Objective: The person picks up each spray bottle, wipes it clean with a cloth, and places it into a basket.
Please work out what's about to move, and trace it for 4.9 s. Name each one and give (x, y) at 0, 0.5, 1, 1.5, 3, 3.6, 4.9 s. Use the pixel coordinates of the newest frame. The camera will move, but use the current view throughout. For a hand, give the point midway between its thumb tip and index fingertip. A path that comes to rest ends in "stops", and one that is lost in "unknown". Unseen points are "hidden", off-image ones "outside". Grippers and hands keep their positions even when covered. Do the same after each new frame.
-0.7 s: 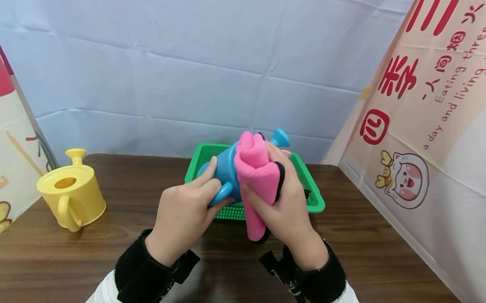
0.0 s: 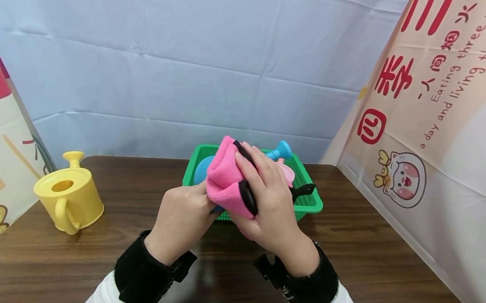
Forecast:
blue watering can: (202, 170) (231, 176) (199, 168) (226, 175) (237, 184) (227, 182) (226, 174)
pink cloth with black trim: (229, 177) (278, 168) (227, 178) (272, 168) (277, 149) (268, 155) (279, 164)
left hand: (231, 203) (229, 205) (226, 199) (226, 207) (210, 180) (201, 175) (197, 170)
right hand: (240, 174) (275, 160) (236, 176) (270, 162) (285, 149) (275, 155) (275, 166)

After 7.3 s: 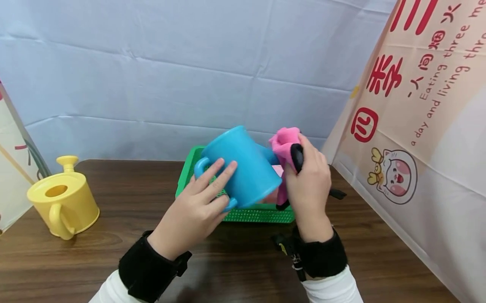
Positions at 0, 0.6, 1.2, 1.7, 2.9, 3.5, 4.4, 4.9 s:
blue watering can: (241, 167) (239, 171) (230, 161) (228, 157) (230, 167) (236, 169) (219, 156) (248, 185)
pink cloth with black trim: (286, 156) (274, 166) (279, 167) (316, 144) (291, 148) (301, 159) (244, 168) (279, 170)
left hand: (232, 208) (231, 209) (227, 201) (221, 191) (222, 197) (225, 206) (228, 200) (240, 220)
right hand: (293, 148) (281, 158) (285, 152) (321, 136) (297, 141) (309, 147) (253, 171) (274, 153)

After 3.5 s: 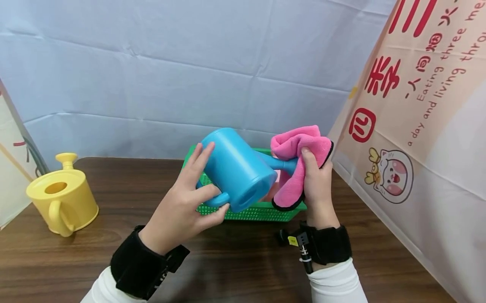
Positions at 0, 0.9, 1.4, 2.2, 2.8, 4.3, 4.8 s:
blue watering can: (237, 168) (219, 155) (247, 184) (212, 147) (215, 173) (243, 179) (231, 153)
pink cloth with black trim: (301, 158) (245, 168) (278, 170) (235, 164) (240, 163) (268, 172) (279, 171)
left hand: (225, 204) (228, 199) (240, 218) (227, 194) (241, 210) (240, 213) (226, 178)
right hand: (308, 147) (253, 170) (274, 152) (228, 178) (241, 170) (271, 156) (285, 150)

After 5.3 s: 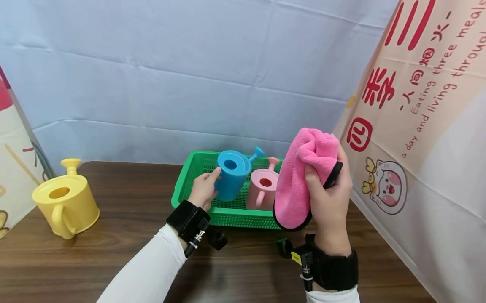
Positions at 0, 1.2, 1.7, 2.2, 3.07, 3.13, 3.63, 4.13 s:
blue watering can: (232, 175) (239, 195) (239, 195) (239, 195) (239, 195) (239, 195) hidden hidden
pink cloth with black trim: (305, 174) (310, 177) (300, 179) (298, 181) (278, 182) (276, 181) (242, 172) (265, 179)
yellow watering can: (67, 204) (67, 204) (67, 204) (68, 206) (198, 154) (208, 157) (220, 166) (229, 180)
left hand: (225, 172) (223, 197) (97, 179) (64, 217) (181, 176) (192, 177) (227, 196) (232, 203)
right hand: (323, 151) (329, 152) (318, 153) (315, 155) (290, 158) (289, 159) (248, 174) (265, 171)

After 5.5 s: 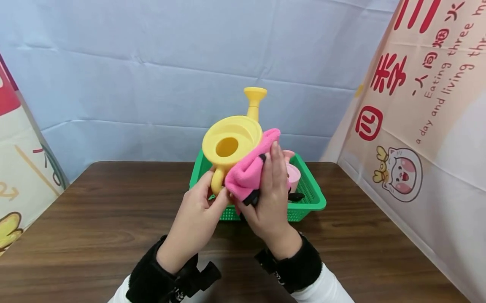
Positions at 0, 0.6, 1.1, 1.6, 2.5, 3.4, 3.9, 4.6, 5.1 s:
pink cloth with black trim: (250, 170) (285, 168) (254, 171) (282, 172) (278, 172) (263, 172) (288, 170) (256, 172) (288, 169)
yellow watering can: (232, 150) (249, 159) (236, 150) (249, 165) (247, 167) (242, 157) (251, 170) (239, 155) (253, 164)
left hand: (239, 180) (248, 193) (243, 195) (243, 189) (244, 200) (244, 191) (240, 197) (244, 197) (247, 197)
right hand: (259, 170) (283, 163) (260, 170) (279, 161) (281, 159) (269, 164) (281, 163) (262, 169) (282, 160)

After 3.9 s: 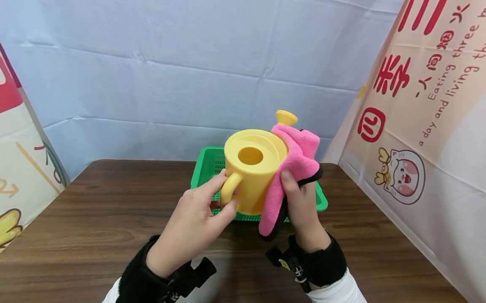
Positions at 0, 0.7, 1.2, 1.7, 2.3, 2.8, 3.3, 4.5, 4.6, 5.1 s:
pink cloth with black trim: (292, 168) (259, 169) (291, 167) (263, 170) (275, 169) (288, 168) (264, 171) (259, 171) (259, 171) (284, 167)
yellow watering can: (254, 167) (242, 152) (256, 161) (241, 151) (248, 155) (253, 164) (243, 152) (241, 148) (241, 148) (249, 159)
right hand: (284, 161) (265, 166) (285, 158) (269, 163) (275, 159) (285, 158) (271, 163) (268, 164) (267, 164) (275, 161)

